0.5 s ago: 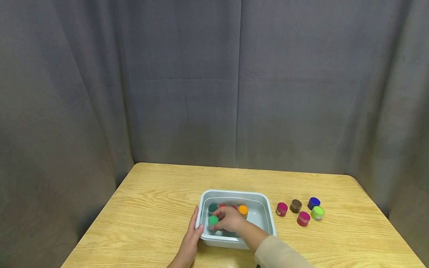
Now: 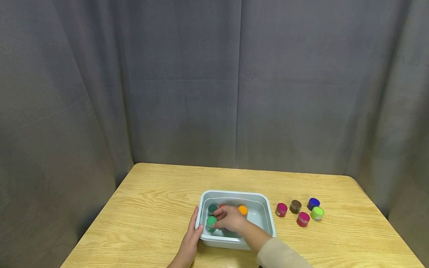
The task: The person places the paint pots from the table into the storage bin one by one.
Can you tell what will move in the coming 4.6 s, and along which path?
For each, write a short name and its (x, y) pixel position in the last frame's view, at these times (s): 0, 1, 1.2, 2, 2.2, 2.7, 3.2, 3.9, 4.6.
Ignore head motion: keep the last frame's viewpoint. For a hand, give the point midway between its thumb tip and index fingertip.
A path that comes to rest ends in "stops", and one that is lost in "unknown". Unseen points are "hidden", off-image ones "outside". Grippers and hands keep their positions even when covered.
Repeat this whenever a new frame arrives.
right hand: (213, 216) (231, 203) (237, 199) (270, 193) (278, 193) (295, 198) (299, 204) stops

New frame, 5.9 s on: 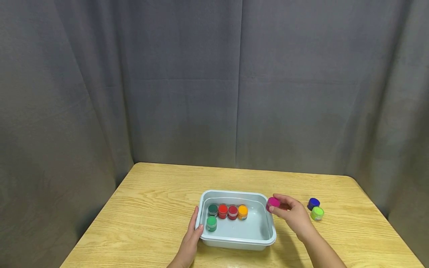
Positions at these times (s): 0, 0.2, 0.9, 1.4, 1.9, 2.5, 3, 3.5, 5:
magenta paint pot: (273, 205) (265, 204) (239, 210) (229, 216) (225, 219) (224, 220) stops
right hand: (269, 198) (261, 198) (237, 205) (227, 211) (223, 214) (222, 216) (222, 214) (229, 210) (296, 196)

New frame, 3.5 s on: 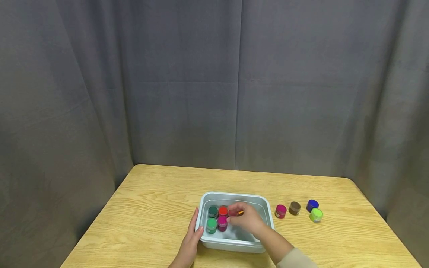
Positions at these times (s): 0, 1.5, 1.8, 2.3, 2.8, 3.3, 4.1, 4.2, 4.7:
lime green paint pot: (316, 215) (316, 215) (316, 215) (316, 215) (316, 215) (317, 214) (311, 208) (309, 207) (286, 202)
right hand: (228, 211) (295, 197) (305, 198) (313, 202) (312, 205) (311, 206) (306, 202) (303, 200) (282, 197)

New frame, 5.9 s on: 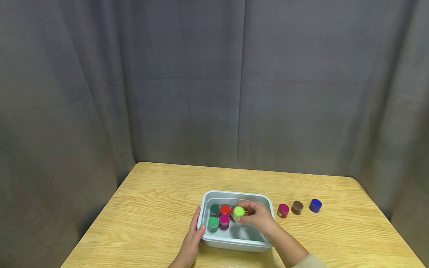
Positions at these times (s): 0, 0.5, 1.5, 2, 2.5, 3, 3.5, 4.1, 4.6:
lime green paint pot: (239, 214) (236, 220) (234, 222) stops
right hand: (237, 209) (234, 215) (234, 217) (235, 215) (241, 207) (254, 197) (272, 193) (280, 200) (280, 203)

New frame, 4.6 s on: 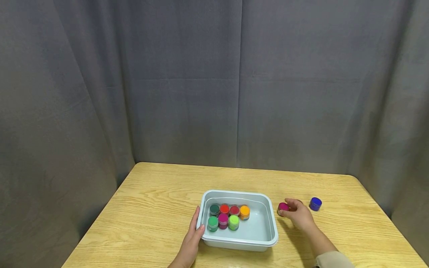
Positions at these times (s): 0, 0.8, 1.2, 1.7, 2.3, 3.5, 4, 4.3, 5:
magenta paint pot: (283, 209) (283, 208) (284, 204) (277, 199) (256, 205) (244, 218) (244, 220) stops
right hand: (279, 202) (280, 202) (280, 197) (272, 193) (252, 201) (241, 214) (241, 215) (242, 215) (241, 208)

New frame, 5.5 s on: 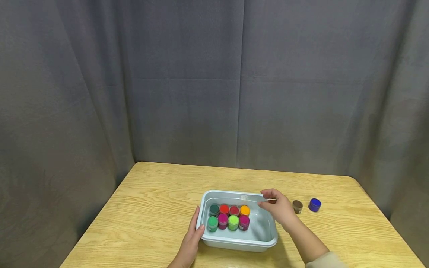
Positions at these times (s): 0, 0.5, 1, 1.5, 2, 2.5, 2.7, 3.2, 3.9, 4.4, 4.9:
brown paint pot: (297, 207) (297, 207) (297, 207) (296, 206) (293, 203) (286, 197) (281, 195) (263, 199) (236, 216) (229, 225) (227, 227)
right hand: (258, 195) (283, 191) (290, 195) (292, 198) (288, 195) (281, 189) (277, 188) (258, 193) (233, 211) (226, 221) (225, 222)

